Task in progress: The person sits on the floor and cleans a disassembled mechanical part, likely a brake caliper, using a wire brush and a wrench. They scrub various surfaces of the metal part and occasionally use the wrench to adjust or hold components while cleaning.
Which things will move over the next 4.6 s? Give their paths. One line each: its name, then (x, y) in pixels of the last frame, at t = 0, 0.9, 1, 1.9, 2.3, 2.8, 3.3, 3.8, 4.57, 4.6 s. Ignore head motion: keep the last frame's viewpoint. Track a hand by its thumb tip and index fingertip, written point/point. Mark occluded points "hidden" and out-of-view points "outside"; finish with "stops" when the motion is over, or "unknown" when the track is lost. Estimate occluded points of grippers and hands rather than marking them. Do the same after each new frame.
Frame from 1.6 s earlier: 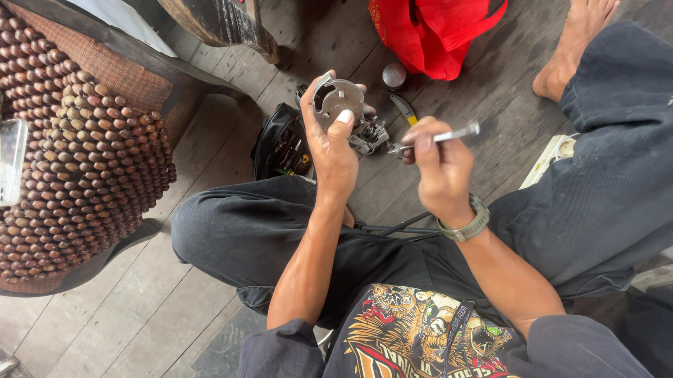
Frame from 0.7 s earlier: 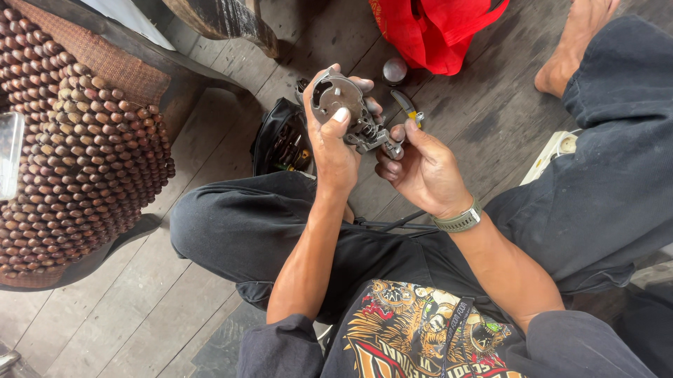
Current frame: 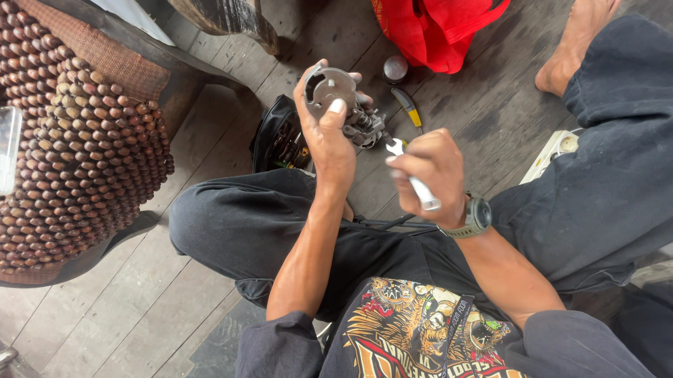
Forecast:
small silver combination wrench: (412, 176) (414, 129) (427, 125) (414, 129) (405, 136) (399, 170) (426, 119) (414, 128) (448, 149) (451, 139)
left hand: (339, 102)/(324, 66) (348, 106)/(341, 65) (351, 105)/(340, 65) (345, 106)/(338, 65) (352, 109)/(348, 68) (347, 105)/(328, 65) (338, 100)/(327, 64) (351, 105)/(341, 65) (332, 98)/(318, 63) (331, 98)/(318, 62)
right hand: (397, 169)/(391, 161) (415, 120)/(402, 139) (423, 121)/(408, 135) (413, 120)/(402, 135) (406, 127)/(397, 144) (380, 156)/(385, 149) (427, 109)/(409, 128) (413, 117)/(399, 138) (436, 140)/(417, 147) (446, 131)/(423, 143)

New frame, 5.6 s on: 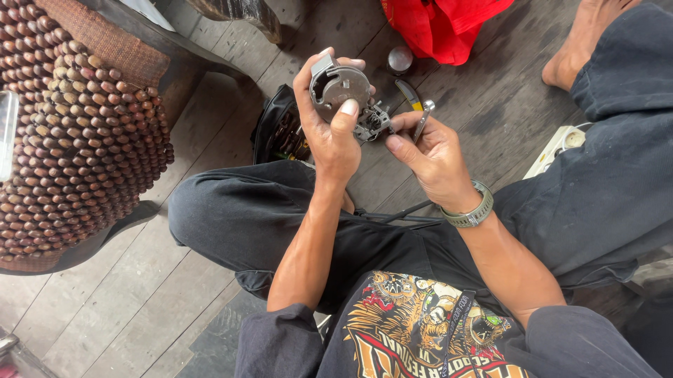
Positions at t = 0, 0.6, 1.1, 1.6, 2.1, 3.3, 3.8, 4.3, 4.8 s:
grey metal brake caliper assembly: (344, 97) (352, 103) (353, 103) (349, 100) (350, 100) (353, 98) (363, 101) (357, 98) (355, 95)
left hand: (353, 101)/(328, 55) (364, 115)/(338, 67) (364, 113)/(339, 65) (359, 108)/(333, 62) (361, 110)/(334, 62) (363, 109)/(337, 61) (376, 110)/(346, 65) (369, 106)/(339, 61) (365, 104)/(337, 58)
right hand: (391, 141)/(390, 125) (396, 138)/(387, 126) (398, 136)/(388, 131) (394, 139)/(391, 131) (388, 143)/(394, 129) (390, 142)/(396, 128) (392, 140)/(396, 114) (404, 132)/(394, 126) (400, 132)/(396, 127)

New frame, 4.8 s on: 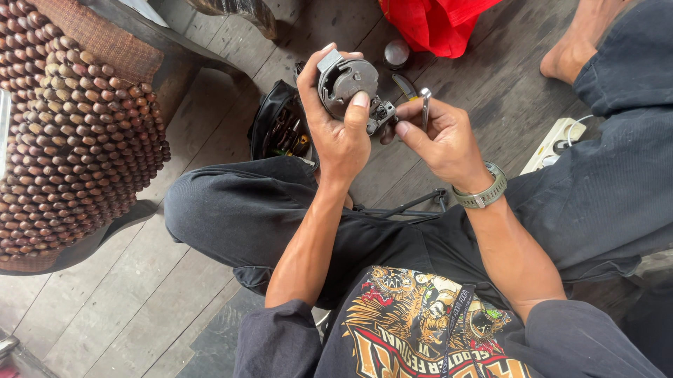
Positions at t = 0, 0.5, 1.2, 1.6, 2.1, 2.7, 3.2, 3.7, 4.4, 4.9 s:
grey metal brake caliper assembly: (350, 88) (330, 89) (328, 84) (333, 105) (334, 122) (352, 117) (354, 117) (357, 122) (359, 132) (359, 134)
small silver combination wrench: (425, 110) (408, 134) (396, 153) stops
yellow-handled wire brush: hidden hidden (414, 127) (420, 136) (426, 68) (416, 114) (418, 114) (419, 121) (438, 105) (430, 116)
small dark bolt: (395, 121) (394, 144) (394, 162) stops
left hand: (361, 97)/(331, 51) (330, 94)/(302, 57) (338, 91)/(298, 55) (347, 113)/(309, 72) (352, 121)/(329, 95) (367, 119)/(349, 109) (367, 122)/(350, 114) (372, 130)/(358, 121) (378, 143)/(370, 138) (379, 142)/(369, 137)
right hand: (397, 126)/(393, 120) (398, 130)/(398, 127) (411, 139)/(416, 136) (423, 152)/(430, 142) (435, 81)/(429, 66) (417, 117)/(416, 115) (417, 119)/(417, 119) (427, 126)/(425, 127) (439, 114)/(438, 116) (425, 121)/(430, 124)

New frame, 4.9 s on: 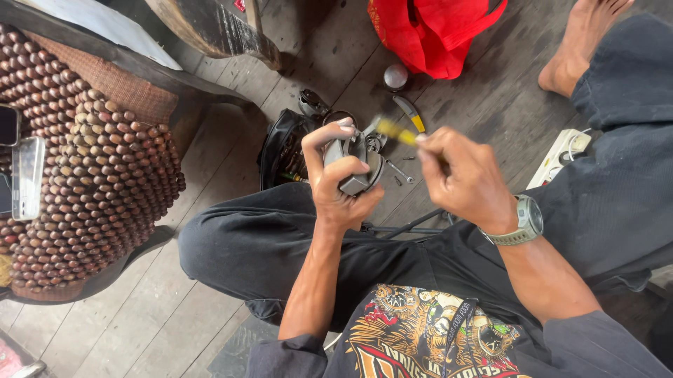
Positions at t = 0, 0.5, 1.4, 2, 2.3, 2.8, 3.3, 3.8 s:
grey metal brake caliper assembly: (355, 164) (355, 164) (358, 164) (354, 156) (345, 154) (336, 147) (339, 145) (352, 141)
yellow-handled wire brush: (423, 143) (413, 152) (423, 143) (435, 139) (445, 130) (431, 132) (431, 145) (433, 151)
left hand: (376, 170)/(365, 167) (374, 170)/(365, 167) (377, 171)/(367, 169) (367, 167)/(353, 165) (361, 160)/(333, 153) (346, 146)/(316, 116) (350, 145)/(318, 111) (359, 142)/(332, 105)
right hand: (418, 147)/(423, 150) (414, 156)/(417, 162) (428, 144)/(426, 146) (432, 146)/(431, 146) (454, 130)/(451, 125) (434, 135)/(424, 125) (419, 151)/(416, 149) (422, 155)/(417, 155)

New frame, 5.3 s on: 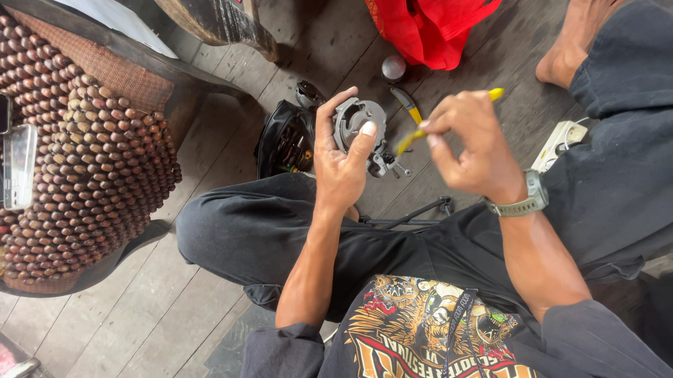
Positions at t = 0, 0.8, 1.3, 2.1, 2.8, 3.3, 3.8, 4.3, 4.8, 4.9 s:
grey metal brake caliper assembly: (361, 130) (365, 133) (358, 132) (346, 118) (358, 125) (362, 125) (366, 130) (367, 133) stops
yellow-handled wire brush: (436, 125) (424, 144) (443, 116) (425, 125) (413, 140) (433, 119) (419, 125) (441, 109) (421, 129) (424, 121)
left hand: (371, 126)/(351, 90) (365, 128)/(359, 89) (354, 128)/(350, 92) (351, 116)/(325, 118) (369, 129)/(339, 133) (360, 121)/(351, 123) (372, 132)/(350, 116) (362, 128)/(369, 105) (368, 134)/(375, 106) (365, 133)/(373, 105)
right hand: (430, 131)/(423, 134) (424, 150)/(418, 155) (440, 117)/(435, 118) (432, 125)/(424, 119) (417, 138)/(417, 138) (436, 114)/(437, 109) (418, 122)/(417, 115) (438, 110)/(440, 114) (419, 130)/(419, 139) (422, 124)/(421, 133)

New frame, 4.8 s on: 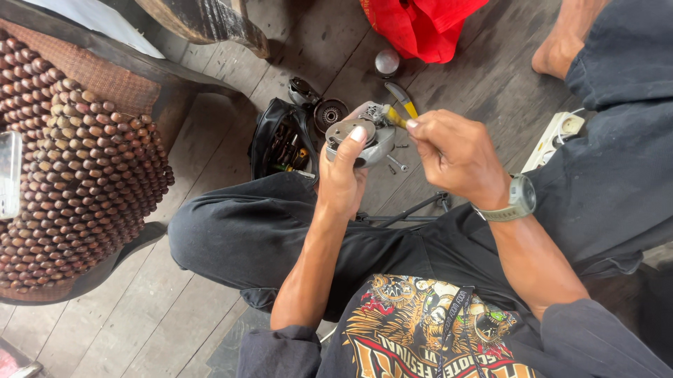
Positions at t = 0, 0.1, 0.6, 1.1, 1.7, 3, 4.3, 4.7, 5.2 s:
yellow-handled wire brush: (413, 129) (416, 121) (428, 122) (413, 130) (436, 124) (422, 142) (441, 124) (425, 135) (427, 147)
left hand: (359, 136)/(367, 106) (357, 135)/(364, 105) (351, 137)/(367, 108) (347, 135)/(366, 109) (345, 136)/(375, 112) (344, 139)/(373, 105) (330, 131)/(372, 102) stops
right hand: (411, 130)/(412, 139) (415, 124)/(413, 133) (422, 125)/(424, 131) (410, 131)/(412, 140) (431, 123)/(432, 127) (416, 142)/(419, 151) (442, 121)/(446, 125) (420, 135)/(424, 144) (410, 147)/(414, 156)

